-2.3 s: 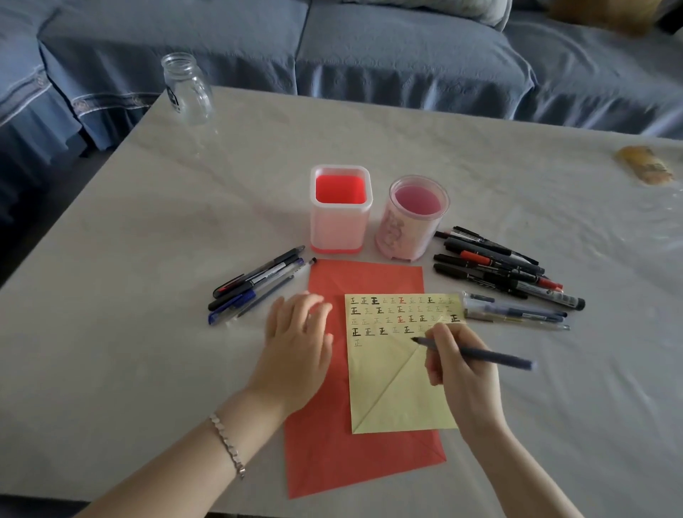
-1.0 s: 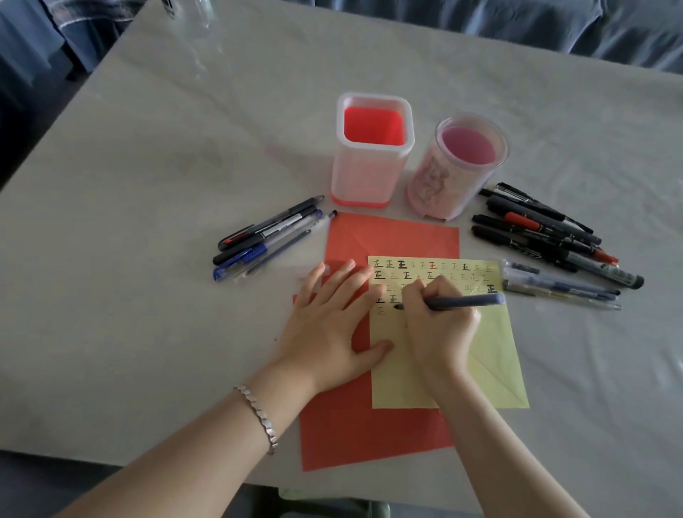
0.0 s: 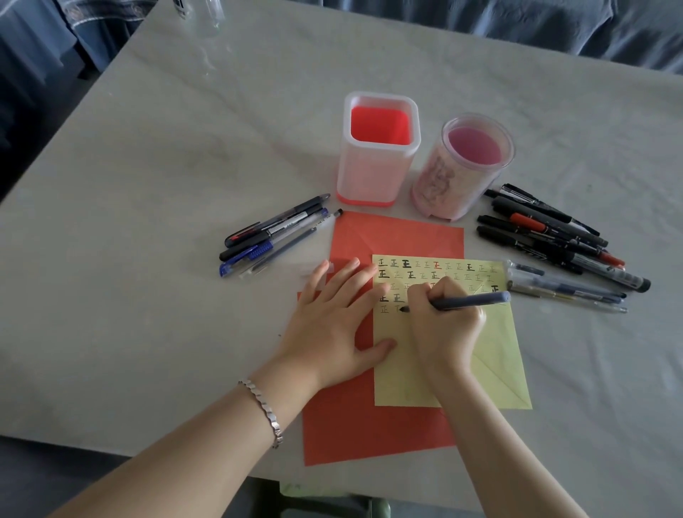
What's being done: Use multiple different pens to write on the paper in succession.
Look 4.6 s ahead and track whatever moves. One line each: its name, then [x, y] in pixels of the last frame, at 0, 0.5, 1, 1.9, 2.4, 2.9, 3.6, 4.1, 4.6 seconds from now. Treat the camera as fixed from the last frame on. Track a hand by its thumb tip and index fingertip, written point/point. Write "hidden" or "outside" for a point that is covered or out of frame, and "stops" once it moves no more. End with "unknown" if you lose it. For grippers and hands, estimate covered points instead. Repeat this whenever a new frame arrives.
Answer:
dark blue pen: [457, 302] [454, 301] [457, 303] [533, 364] [575, 367] [577, 373] [456, 320] [333, 277] [306, 243]
clear pen with gold ink: [568, 299] [568, 299] [568, 299] [568, 299] [568, 299] [568, 299] [568, 299] [564, 302] [508, 309]
translucent pen cap: hidden hidden hidden [324, 274] [400, 300] [474, 349] hidden hidden hidden
clear gold-tinted pen cap: [525, 289] [525, 289] [525, 289] [525, 289] [525, 289] [525, 289] [525, 289] [519, 293] [471, 297]
left hand: [396, 336]/[388, 286] [398, 336]/[387, 286] [396, 337]/[387, 286] [310, 284]/[317, 277] [401, 297]/[403, 283] [457, 345]/[464, 328] [417, 312]/[414, 315] [311, 288]/[307, 281] [378, 275]/[370, 248]
right hand: [420, 288]/[431, 313] [416, 287]/[427, 312] [420, 291]/[436, 316] [457, 330]/[476, 355] [521, 307]/[468, 308] [528, 311]/[501, 346] [484, 305]/[479, 323] [542, 298]/[535, 281] [485, 306]/[480, 296]

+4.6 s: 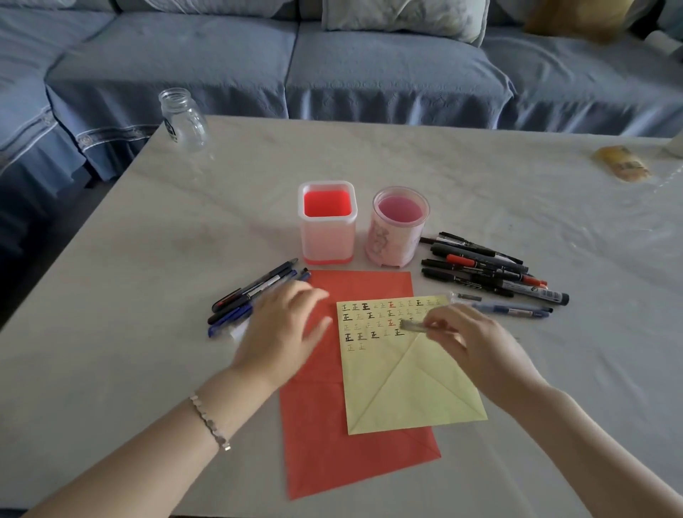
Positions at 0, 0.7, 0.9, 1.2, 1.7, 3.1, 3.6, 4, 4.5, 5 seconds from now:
clear pen with gold ink: [443, 331] [408, 313] [421, 334] [457, 338] [453, 334] [431, 334] [446, 363] [411, 363] [455, 361] [447, 356]
clear gold-tinted pen cap: [414, 326] [375, 332] [374, 341] [372, 355] [348, 355] [347, 356] [346, 355] [346, 353] [346, 354] hidden
left hand: [334, 317]/[327, 297] [377, 341]/[384, 342] [390, 348]/[399, 348] [373, 352]/[381, 344] [369, 373]/[351, 344] [368, 374]/[350, 318] [367, 373]/[344, 358] [367, 373]/[341, 358] [366, 372]/[346, 346] [323, 330]/[338, 329]
right hand: [423, 331]/[420, 324] [396, 324]/[424, 339] [401, 307]/[412, 348] [421, 312]/[419, 344] [402, 305]/[400, 330] [384, 320]/[392, 346] [390, 333]/[401, 348] [375, 358]/[377, 364] [416, 357]/[419, 365] [406, 343]/[401, 336]

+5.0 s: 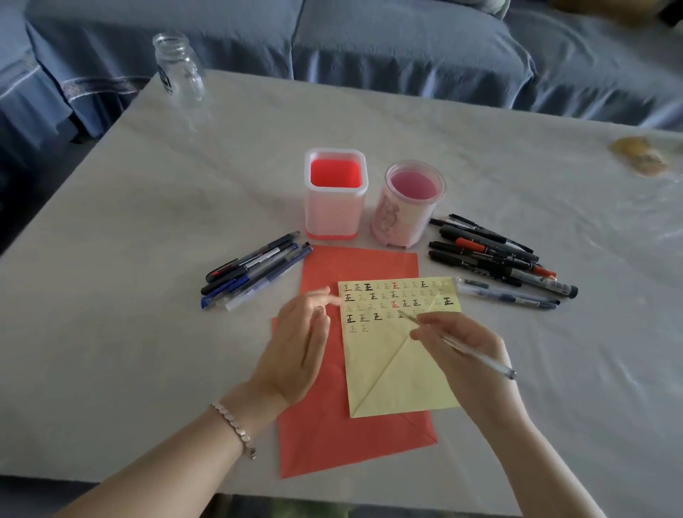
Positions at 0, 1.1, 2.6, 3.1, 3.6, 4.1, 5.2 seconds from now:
clear pen with gold ink: [458, 344] [439, 333] hidden hidden hidden hidden hidden
dark blue pen: [507, 298] [507, 298] [507, 298] [507, 298] [507, 298] [513, 304] [523, 312]
left hand: [325, 308]/[341, 308] [358, 343]/[366, 331] outside [26, 351]/[40, 345] [343, 327]/[344, 299] [379, 358]/[361, 291] [472, 340]/[470, 328]
right hand: [414, 327]/[409, 319] [430, 297]/[417, 341] outside [127, 364]/[122, 377] [436, 323]/[433, 338] [493, 300]/[490, 287] [434, 275]/[480, 331]

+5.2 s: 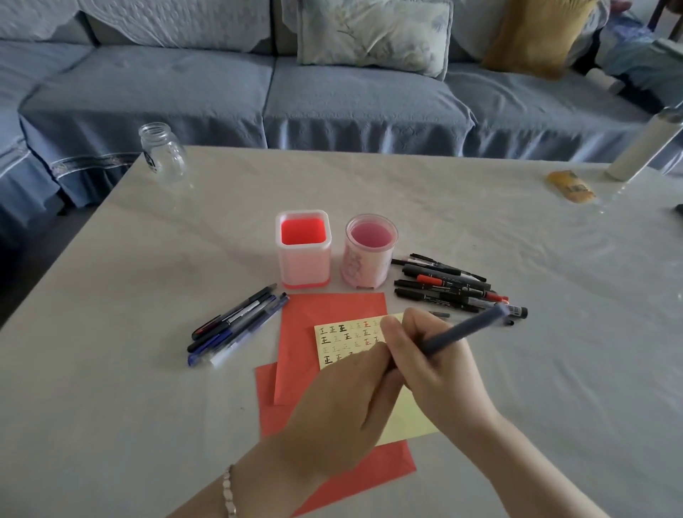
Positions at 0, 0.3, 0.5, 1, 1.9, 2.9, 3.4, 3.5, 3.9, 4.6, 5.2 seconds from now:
dark blue pen: [445, 339] [429, 338] [450, 336] [447, 355] [383, 349] [379, 349] [380, 349] [380, 348] [379, 348] [391, 345] [373, 343]
translucent pen cap: hidden hidden [325, 346] hidden hidden [259, 371] [259, 371] [259, 371] [259, 371] [259, 371] [280, 355]
left hand: [409, 366]/[414, 356] [401, 367]/[408, 368] [339, 347]/[329, 358] [324, 370]/[319, 344] [348, 390]/[334, 350] [348, 388]/[335, 348] [349, 387]/[335, 343] [348, 386]/[336, 344] [348, 385]/[336, 343] [338, 377]/[333, 347] [275, 361]/[269, 362]
right hand: [377, 316]/[413, 358] [369, 331]/[405, 362] [405, 313]/[421, 342] [412, 329]/[408, 352] [363, 340]/[370, 361] [361, 342]/[369, 360] [362, 345]/[369, 363] [362, 344]/[371, 361] [360, 347]/[370, 363] [368, 329]/[374, 349] [370, 320]/[347, 337]

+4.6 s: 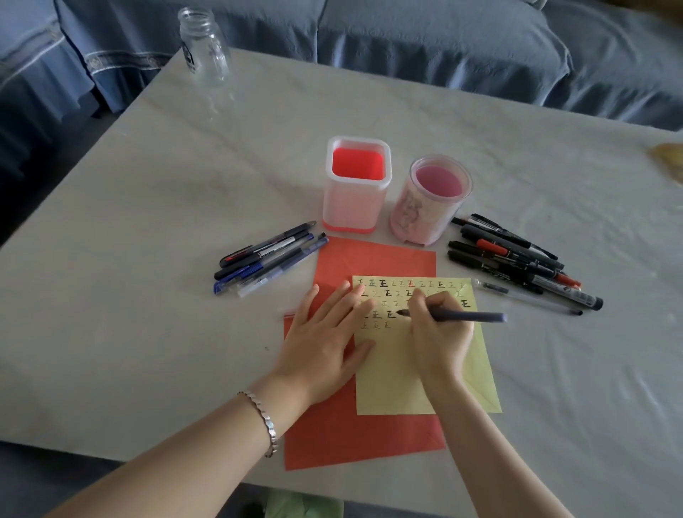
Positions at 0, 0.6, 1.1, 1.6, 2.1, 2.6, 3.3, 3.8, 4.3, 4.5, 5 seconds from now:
dark blue pen: [452, 315] [437, 310] [479, 298] [470, 311] [537, 304] [303, 261] [297, 262] stops
frosted white pen with black ends: [527, 297] [527, 297] [527, 297] [527, 297] [530, 298] [533, 300] [466, 318] [486, 311] [489, 325] [509, 326] [477, 332]
translucent pen cap: [288, 313] [318, 301] [356, 287] [392, 307] [478, 324] [352, 301] [263, 285] stops
clear pen cap with black tip: [488, 285] [488, 285] [488, 285] [488, 285] [490, 286] [493, 288] [403, 312] hidden hidden hidden [298, 296]
left hand: [375, 335]/[372, 302] [308, 305]/[302, 305] [388, 291]/[379, 275] [410, 318]/[417, 305] [489, 321]/[475, 340] [292, 275]/[297, 266] [434, 318]/[428, 287] [432, 322]/[443, 329] [446, 344]/[452, 352] [371, 302]/[378, 304] [378, 338]/[363, 298]
right hand: [416, 290]/[421, 313] [430, 282]/[400, 296] [474, 265]/[448, 289] [468, 278]/[444, 306] [508, 286]/[497, 315] [510, 289]/[496, 274] [421, 315]/[401, 309] [431, 277]/[443, 322] [431, 297]/[458, 339] [466, 293]/[470, 328] [440, 300]/[427, 304]

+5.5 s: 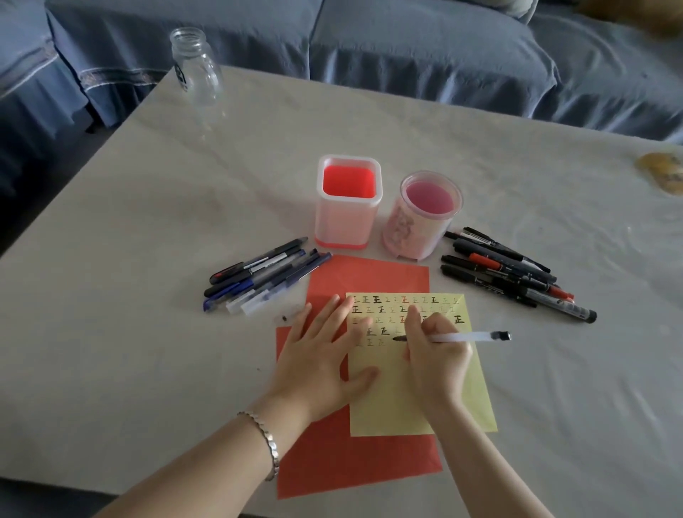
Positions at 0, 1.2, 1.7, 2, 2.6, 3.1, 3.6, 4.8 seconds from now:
frosted white pen with black ends: [452, 337] [447, 341] [448, 340] [448, 340] [451, 340] [467, 346] [483, 347] [528, 342]
clear pen cap with black tip: [291, 314] [291, 314] [291, 314] [291, 314] [291, 314] [291, 314] hidden [408, 326]
left hand: [381, 364]/[374, 317] [379, 364]/[369, 322] [378, 364]/[368, 321] [378, 364]/[369, 319] [380, 363]/[369, 318] [345, 334]/[350, 314] [271, 335]/[280, 317] [413, 329]/[416, 313]
right hand: [412, 304]/[418, 343] [414, 317]/[421, 350] [410, 325]/[420, 349] [411, 322]/[422, 348] [411, 328]/[425, 352] [425, 316]/[428, 350] [434, 314]/[437, 346] [503, 297]/[463, 332]

